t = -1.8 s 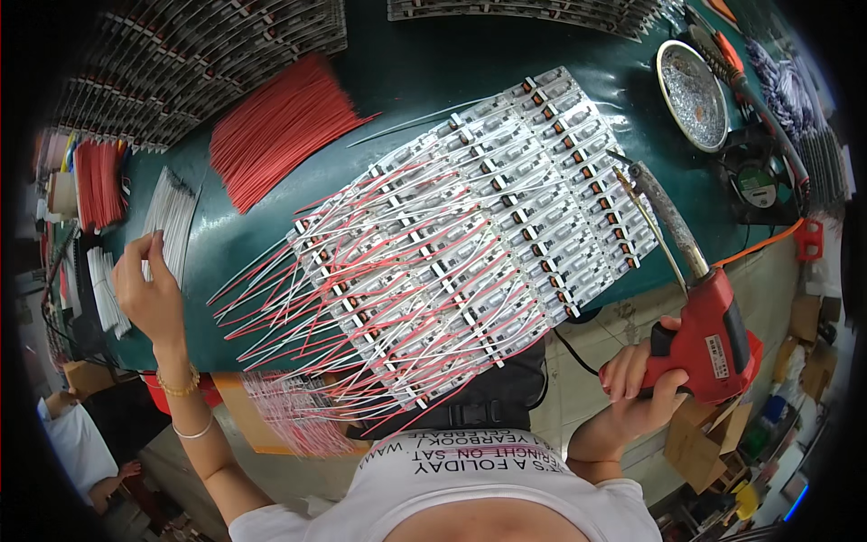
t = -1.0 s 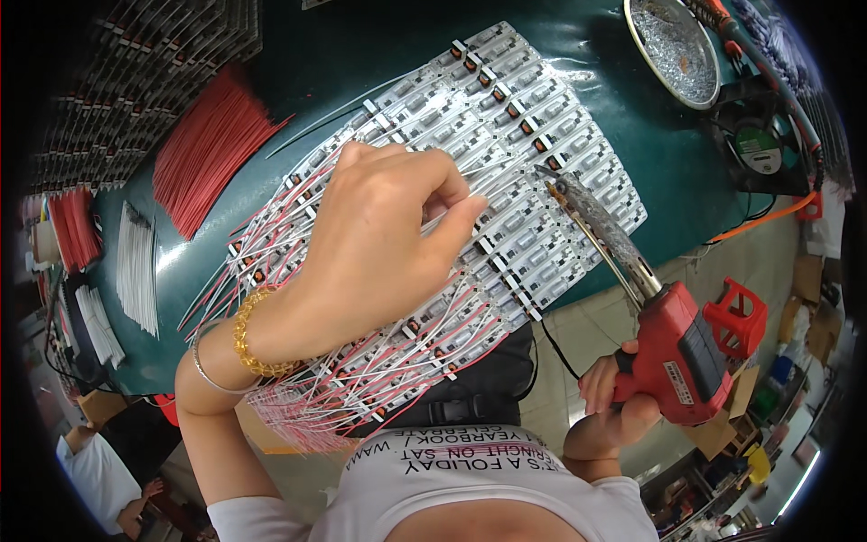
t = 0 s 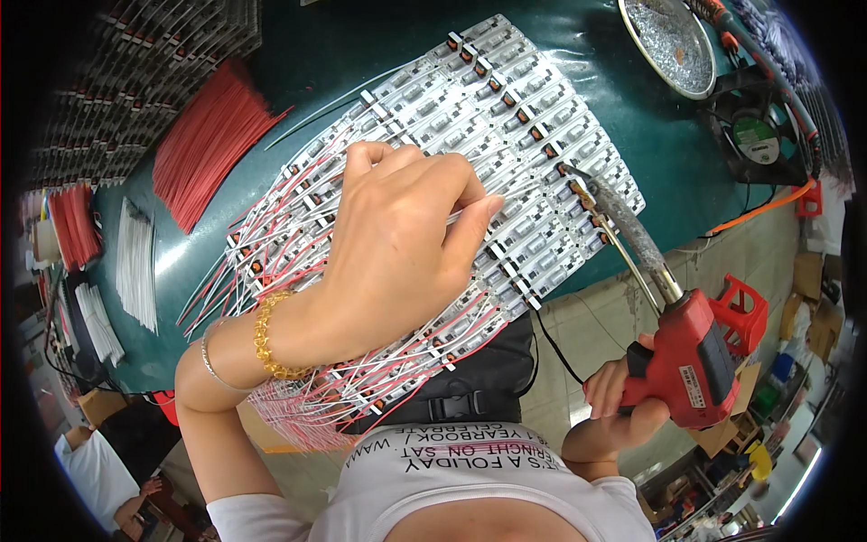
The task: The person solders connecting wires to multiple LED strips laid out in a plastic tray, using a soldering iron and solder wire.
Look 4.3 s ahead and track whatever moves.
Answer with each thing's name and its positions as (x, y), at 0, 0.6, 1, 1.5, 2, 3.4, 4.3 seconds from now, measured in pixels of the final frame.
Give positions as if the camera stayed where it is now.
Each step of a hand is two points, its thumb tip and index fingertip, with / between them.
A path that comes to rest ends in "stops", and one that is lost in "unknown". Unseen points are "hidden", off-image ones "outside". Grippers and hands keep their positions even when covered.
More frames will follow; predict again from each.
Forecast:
red soldering gun: (684, 321) (676, 326) (684, 332) (660, 338) (673, 339) (671, 350) (658, 365)
small bunch of white wires: (485, 196) (488, 197) (498, 198) (504, 215) (502, 213) (519, 227) (532, 247)
left hand: (483, 209)/(467, 215) (485, 206)/(466, 215) (487, 206)/(475, 216) (494, 223)/(479, 230) (494, 222)/(479, 228) (517, 235)/(499, 245) (522, 251)/(510, 263)
right hand: (666, 417)/(640, 323) (652, 422)/(631, 330) (666, 426)/(638, 332) (633, 427)/(625, 353) (643, 430)/(631, 336) (644, 439)/(632, 349) (632, 445)/(622, 378)

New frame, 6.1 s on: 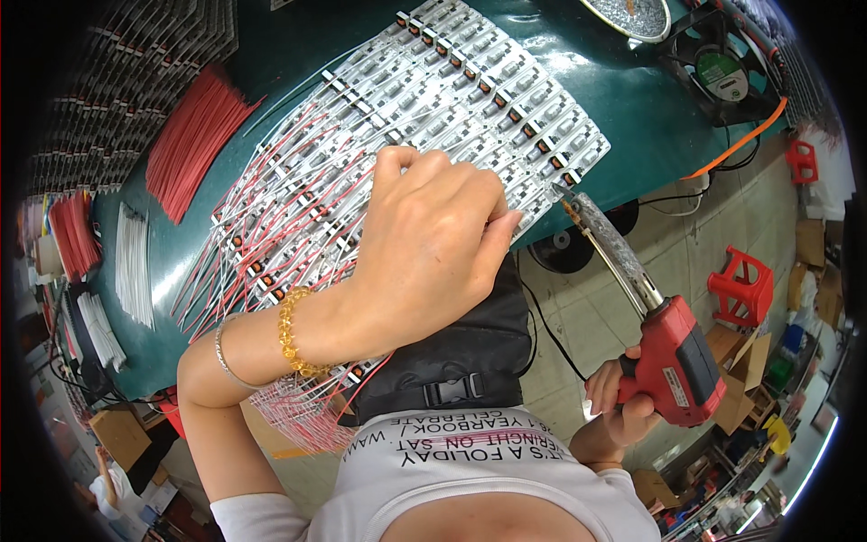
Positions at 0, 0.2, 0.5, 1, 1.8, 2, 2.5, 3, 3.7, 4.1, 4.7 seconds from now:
red soldering gun: (668, 327) (662, 326) (669, 327) (668, 324) (678, 330) (689, 325) (696, 243) (688, 220) (623, 75) (581, 77) (589, 86)
small bunch of white wires: (511, 209) (511, 210) (512, 210) (512, 208) (516, 207) (516, 208) (128, 249) hidden hidden hidden hidden
small bunch of red wires: hidden hidden hidden hidden hidden hidden hidden (230, 127) (346, 52) (362, 56) (362, 56)
left hand: (505, 215)/(486, 228) (505, 216)/(486, 227) (505, 216)/(487, 230) (508, 216)/(489, 230) (507, 218)/(493, 229) (510, 215)/(494, 224) (122, 239)/(121, 246) (225, 136)/(219, 133) (353, 52)/(343, 68) (369, 60)/(348, 72) (366, 60)/(349, 72)
right hand: (644, 414)/(630, 336) (637, 409)/(626, 343) (645, 416)/(635, 333) (642, 410)/(631, 328) (648, 415)/(636, 330) (660, 412)/(642, 323) (685, 329)/(656, 252) (671, 312)/(645, 236) (639, 195)/(604, 132) (615, 173)/(572, 148) (614, 184)/(583, 142)

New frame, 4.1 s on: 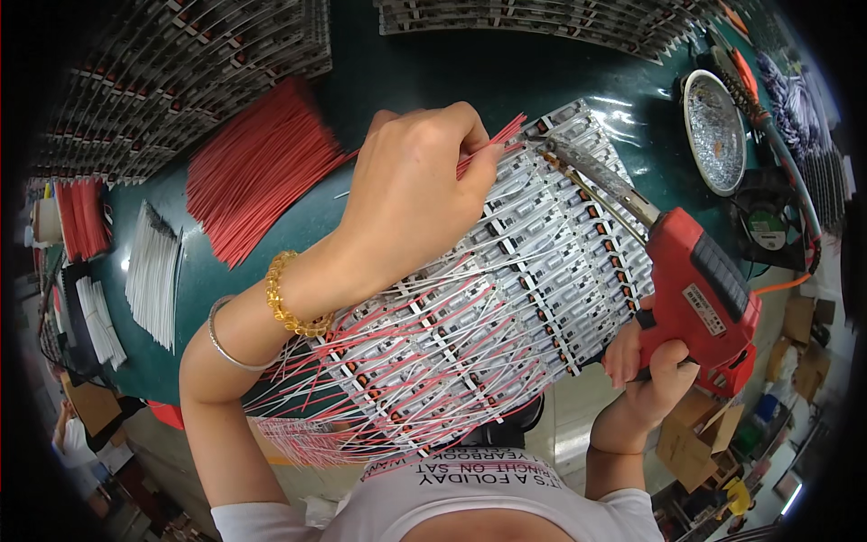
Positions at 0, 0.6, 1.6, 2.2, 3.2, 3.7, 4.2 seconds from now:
red soldering gun: (677, 247) (680, 256) (675, 279) (679, 281) (774, 341) (715, 286) (675, 268)
small bunch of red wires: (489, 144) (491, 145) (506, 165) (505, 165) (503, 162) (504, 156) hidden
left hand: (497, 153)/(467, 153) (495, 153)/(471, 156) (510, 170)/(490, 175) stops
right hand: (680, 350)/(644, 291) (678, 359)/(652, 286) (661, 371)/(643, 305) (667, 376)/(648, 305) (729, 398)/(732, 316) (704, 386)/(675, 299) (670, 365)/(642, 316)

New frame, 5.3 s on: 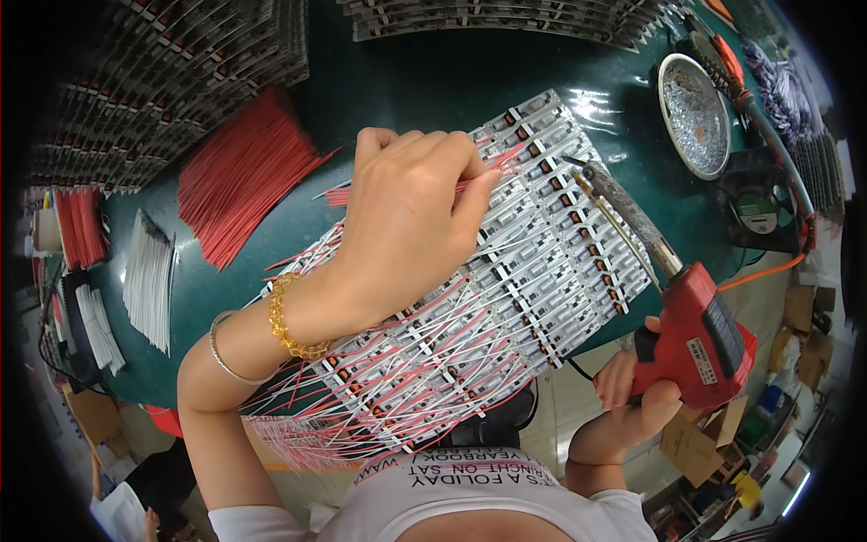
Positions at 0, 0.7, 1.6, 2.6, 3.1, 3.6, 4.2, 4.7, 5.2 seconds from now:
red soldering gun: (690, 295) (654, 289) (679, 310) (666, 311) (675, 332) (665, 326) (679, 328) (673, 343) (663, 342)
small bunch of red wires: (486, 168) (488, 175) (505, 200) (508, 187) (512, 207) (515, 204) (517, 202) (527, 221) (528, 221)
left hand: (491, 178)/(469, 185) (490, 180)/(471, 191) (504, 200)/(488, 207) (501, 193)/(488, 197) (513, 212)/(498, 219) (515, 209)/(494, 220) (515, 207)/(494, 218) (526, 224)/(505, 239) unknown
right hand: (675, 394)/(648, 308) (631, 387)/(622, 322) (667, 406)/(637, 325) (649, 406)/(630, 325) (656, 421)/(636, 340) (644, 416)/(628, 347) (662, 420)/(637, 339) (657, 430)/(638, 350) (639, 425)/(632, 354)

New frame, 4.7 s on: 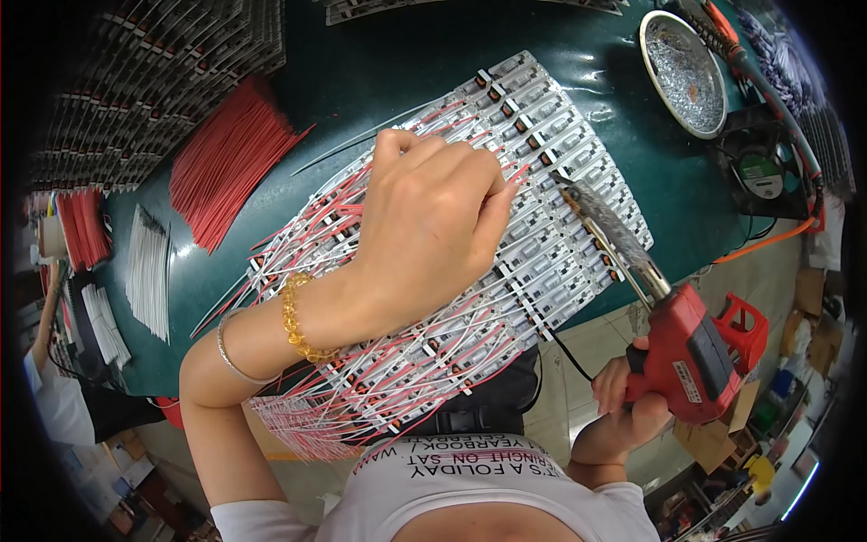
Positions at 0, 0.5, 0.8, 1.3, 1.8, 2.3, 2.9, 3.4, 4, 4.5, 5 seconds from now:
red soldering gun: (677, 314) (666, 314) (666, 312) (686, 323) (666, 324) (682, 326) (679, 338) (685, 347) (681, 353) (674, 357) (709, 346)
small bunch of red wires: (507, 183) (508, 184) (510, 184) (528, 203) (523, 199) (524, 199) (535, 219) (542, 226) (549, 235) (551, 237) hidden
right hand: (661, 411)/(641, 323) (642, 405)/(634, 328) (643, 407)/(632, 320) (663, 414)/(645, 328) (651, 419)/(632, 341) (663, 420)/(646, 331) (664, 426)/(640, 349) (663, 432)/(650, 352) (662, 436)/(646, 357) (651, 440)/(640, 365) (679, 433)/(659, 345)

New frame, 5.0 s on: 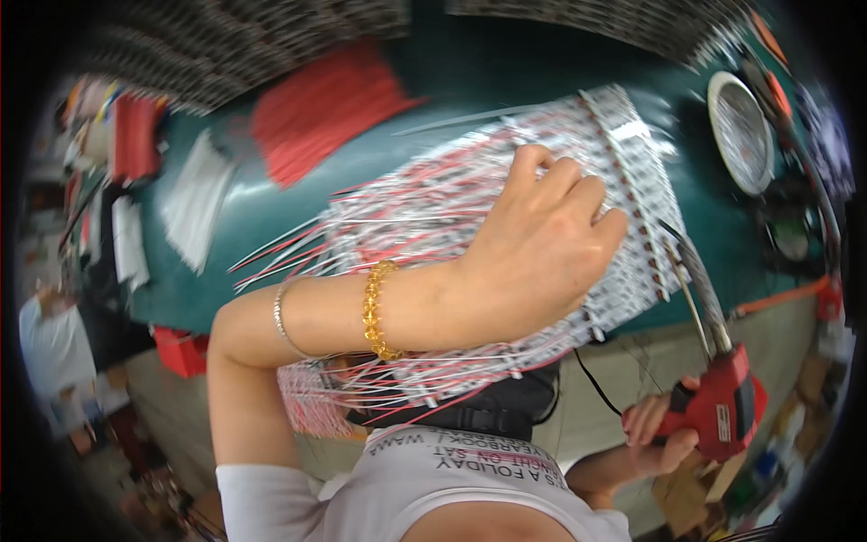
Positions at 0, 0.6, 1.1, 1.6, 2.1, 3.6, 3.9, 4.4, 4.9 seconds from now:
red soldering gun: (725, 373) (719, 357) (714, 387) (694, 391) (703, 394) (697, 391) (706, 399) (695, 403) (694, 404)
small bunch of red wires: hidden (371, 106) (609, 250) (621, 255) (620, 255) (607, 262) (613, 248) (627, 271) (626, 271)
left hand: (589, 253)/(593, 238) (367, 105)/(362, 105) (600, 253)/(587, 251) (608, 259)/(601, 264) (606, 257)/(600, 262) (592, 265)/(590, 267) (602, 253)/(602, 258) (616, 279)/(605, 283) (605, 273)/(604, 281)
right hand: (689, 449)/(681, 368) (689, 422)/(686, 364) (682, 454)/(680, 387) (672, 463)/(658, 398) (675, 464)/(669, 395) (671, 461)/(667, 389) (679, 466)/(674, 392) (671, 469)/(662, 405) (663, 471)/(663, 404)

